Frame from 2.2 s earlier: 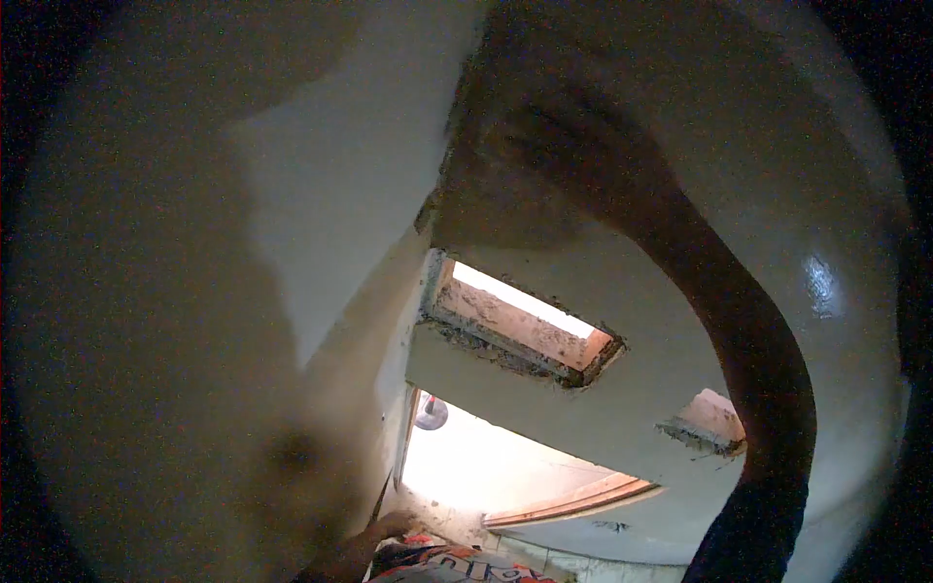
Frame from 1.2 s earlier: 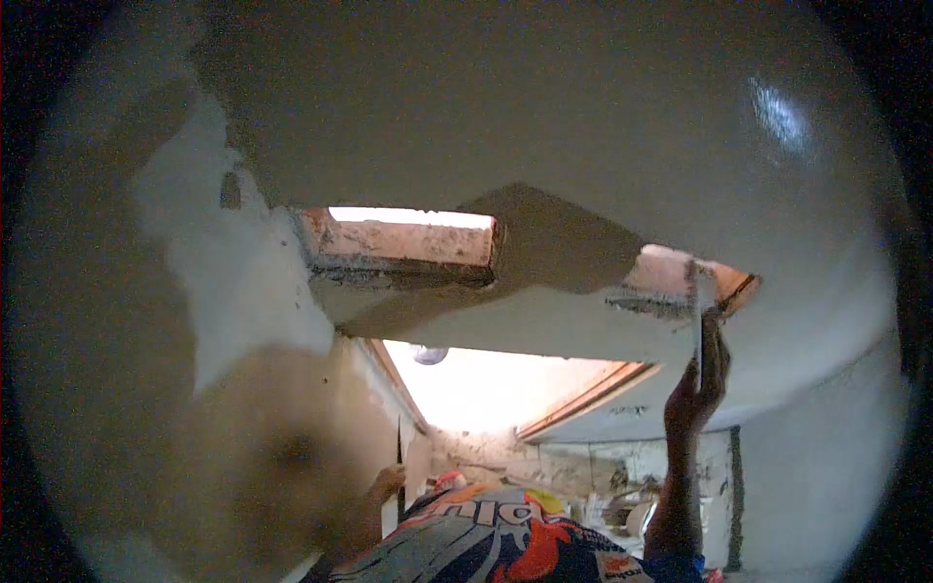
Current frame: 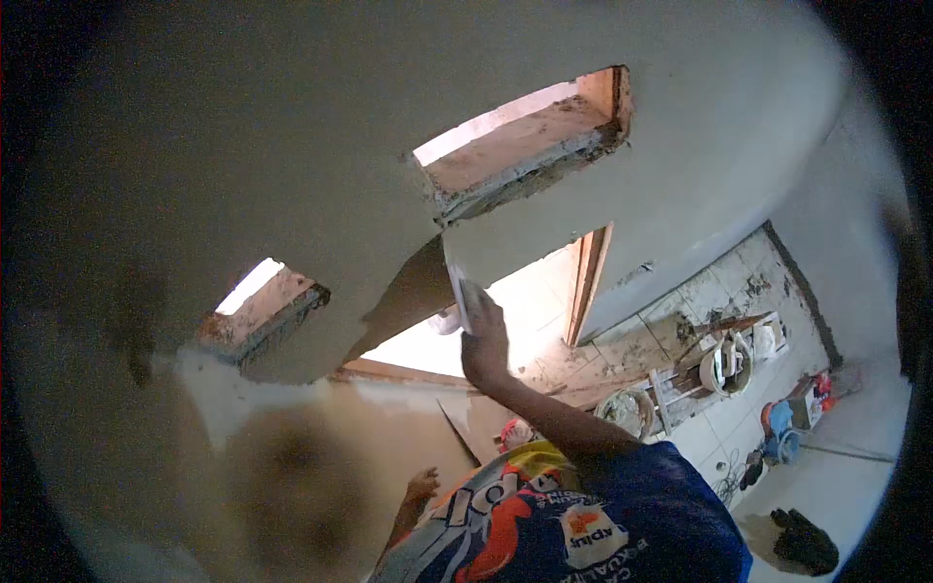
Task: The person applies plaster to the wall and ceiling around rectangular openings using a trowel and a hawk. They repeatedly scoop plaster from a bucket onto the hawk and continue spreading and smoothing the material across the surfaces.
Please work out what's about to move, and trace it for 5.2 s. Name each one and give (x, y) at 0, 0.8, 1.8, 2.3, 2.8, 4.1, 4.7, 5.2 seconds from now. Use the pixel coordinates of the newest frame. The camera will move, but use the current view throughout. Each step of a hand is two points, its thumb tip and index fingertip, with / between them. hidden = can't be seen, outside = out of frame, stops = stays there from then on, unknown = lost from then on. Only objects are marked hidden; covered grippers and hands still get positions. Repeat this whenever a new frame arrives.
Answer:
flat rectangular plastering board (hawk): (461, 291) (565, 226) (523, 313) (452, 300) (411, 386) (294, 396) (477, 272) (571, 390)
left hand: (437, 476)/(437, 467) (431, 490)/(434, 481) (436, 489)/(438, 488) (433, 482)/(437, 473) (441, 460)/(440, 444) (319, 385)/(292, 394) (513, 301)/(478, 286) (546, 390)/(556, 390)
right hand: (474, 323)/(469, 282) (548, 249)/(566, 223) (535, 335)/(538, 321) (446, 295)/(453, 275) (435, 413)/(437, 409) (535, 404)/(534, 401) (559, 413)/(563, 413) (605, 442)/(606, 440)

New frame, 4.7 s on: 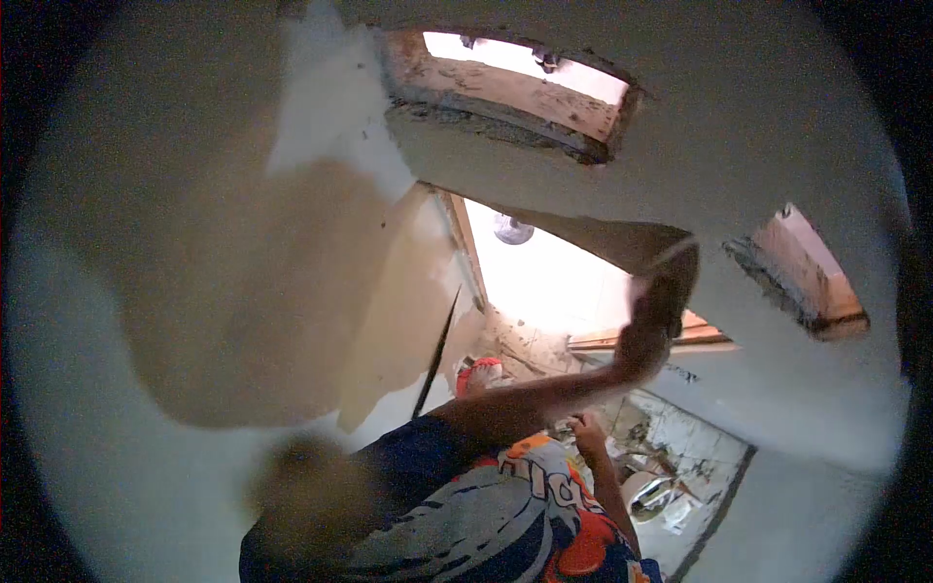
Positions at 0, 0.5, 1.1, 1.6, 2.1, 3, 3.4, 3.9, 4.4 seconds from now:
flat rectangular plastering board (hawk): (668, 274) (597, 410) (552, 407) (540, 401) (555, 409) (557, 440) (553, 425) (515, 320) (470, 178)
pointed metal trowel: hidden hidden (551, 458) (574, 455) (558, 453) (556, 471) (571, 456) hidden hidden
left hand: (662, 322)/(661, 285) (586, 392)/(587, 398) (548, 396)/(549, 396) (540, 390)/(539, 389) (552, 400)/(554, 401) (561, 417)/(561, 421) (553, 403)/(554, 406) (479, 302)/(493, 303) (529, 196)/(511, 182)
right hand: (572, 417)/(570, 416) (558, 461)/(558, 459) (542, 468)/(551, 473) (562, 475)/(564, 475) (540, 475)/(544, 477) (532, 477)/(538, 481) (544, 461)/(550, 468) (576, 428)/(577, 426) (606, 414)/(611, 406)

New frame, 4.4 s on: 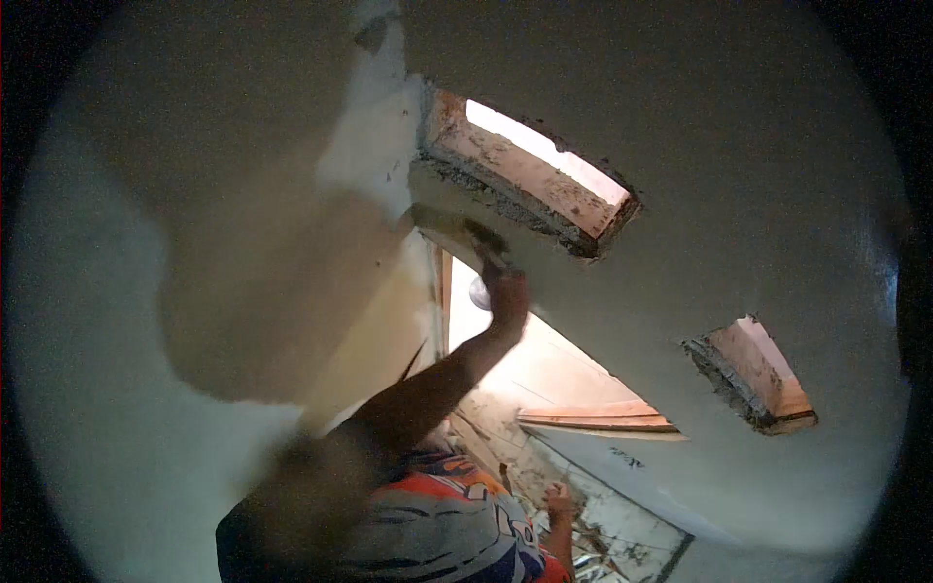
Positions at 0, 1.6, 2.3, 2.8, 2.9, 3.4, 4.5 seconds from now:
flat rectangular plastering board (hawk): (474, 245) (442, 242) (623, 345) (484, 274) (440, 221) (608, 334) (488, 231)
left hand: (522, 274)/(509, 257) (473, 292)/(450, 269) (641, 389)/(628, 343) (501, 316)/(485, 288) (462, 260)/(440, 228) (601, 363)/(610, 331) (489, 277)/(506, 256)
right hand: (548, 484)/(553, 478) (537, 490)/(539, 483) (538, 495)/(540, 493) (534, 507)/(536, 504) stops

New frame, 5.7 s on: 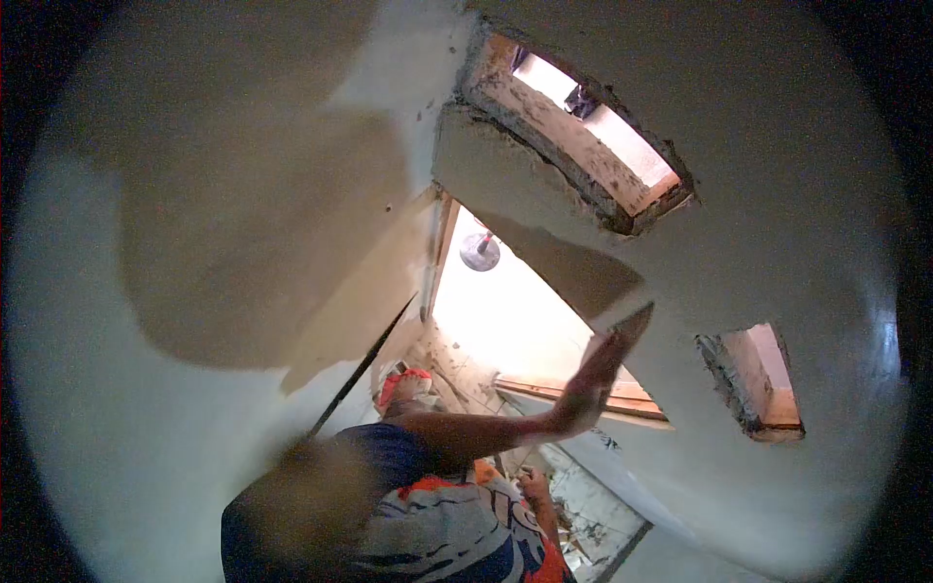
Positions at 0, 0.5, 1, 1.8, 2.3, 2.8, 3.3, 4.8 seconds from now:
flat rectangular plastering board (hawk): (620, 335) (475, 169) (661, 353) (804, 285) (620, 393) (626, 379) (665, 370) hidden
left hand: (610, 356)/(626, 321) (492, 196)/(472, 157) (656, 391)/(669, 352) (813, 321)/(810, 284) (611, 384)/(618, 372) (572, 427)/(575, 422) (529, 396)/(534, 389) (450, 372)/(448, 375)
right hand: (517, 471)/(521, 464) (516, 474)/(516, 468) (522, 478)/(525, 473) (516, 472)/(518, 466) (569, 452)/(581, 427) (634, 389)/(626, 374) (653, 407)/(650, 381) (439, 469)/(438, 471)

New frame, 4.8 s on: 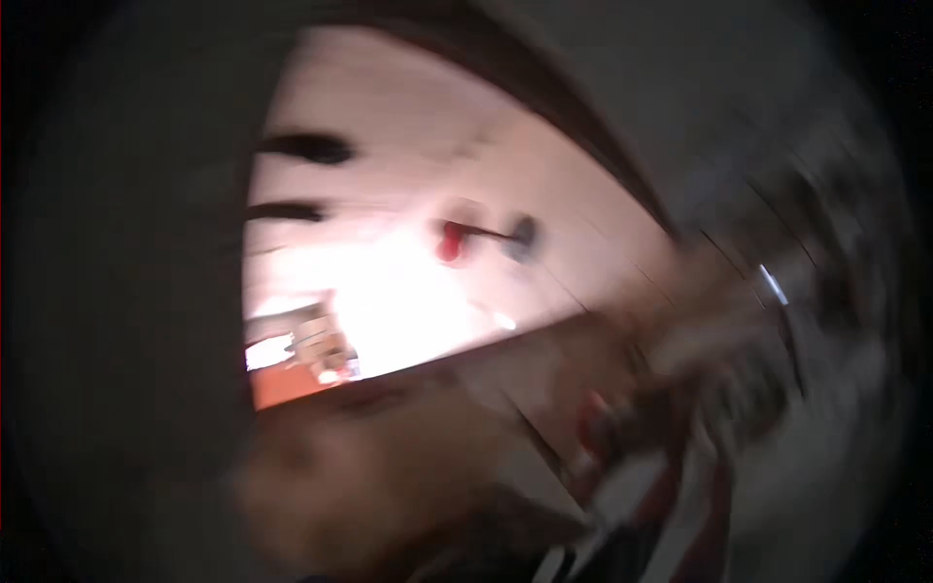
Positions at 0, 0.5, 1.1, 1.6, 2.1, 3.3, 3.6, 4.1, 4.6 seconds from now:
flat rectangular plastering board (hawk): hidden hidden outside outside outside outside outside outside (390, 578)

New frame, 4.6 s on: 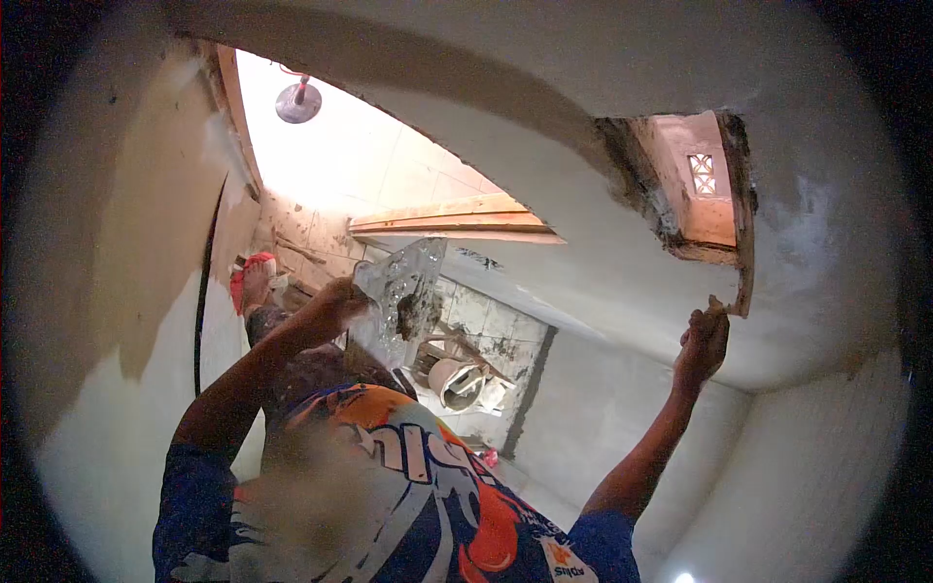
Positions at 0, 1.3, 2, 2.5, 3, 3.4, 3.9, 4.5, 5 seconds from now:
flat rectangular plastering board (hawk): (397, 299) (387, 297) (373, 296) (373, 298) (445, 305) (464, 279) (494, 289) (390, 274) (360, 259)
pointed metal trowel: (744, 226) (735, 217) (727, 257) (741, 255) (560, 312) (543, 319) (547, 318) (721, 202) (727, 251)
left hand: (355, 319)/(366, 307) (353, 311)/(364, 299) (333, 309)/(348, 295) (332, 311)/(347, 296) (416, 287)/(427, 276) (450, 252)/(457, 241) (496, 267)/(492, 241) (344, 255)/(362, 236) (320, 240)/(338, 227)
right hand: (695, 308)/(709, 295) (686, 296)/(705, 285) (691, 318)/(707, 306) (700, 320)/(712, 309) (576, 396)/(559, 390) (537, 399)/(531, 393) (563, 374)/(570, 370) (696, 283)/(705, 271) (694, 322)/(702, 309)

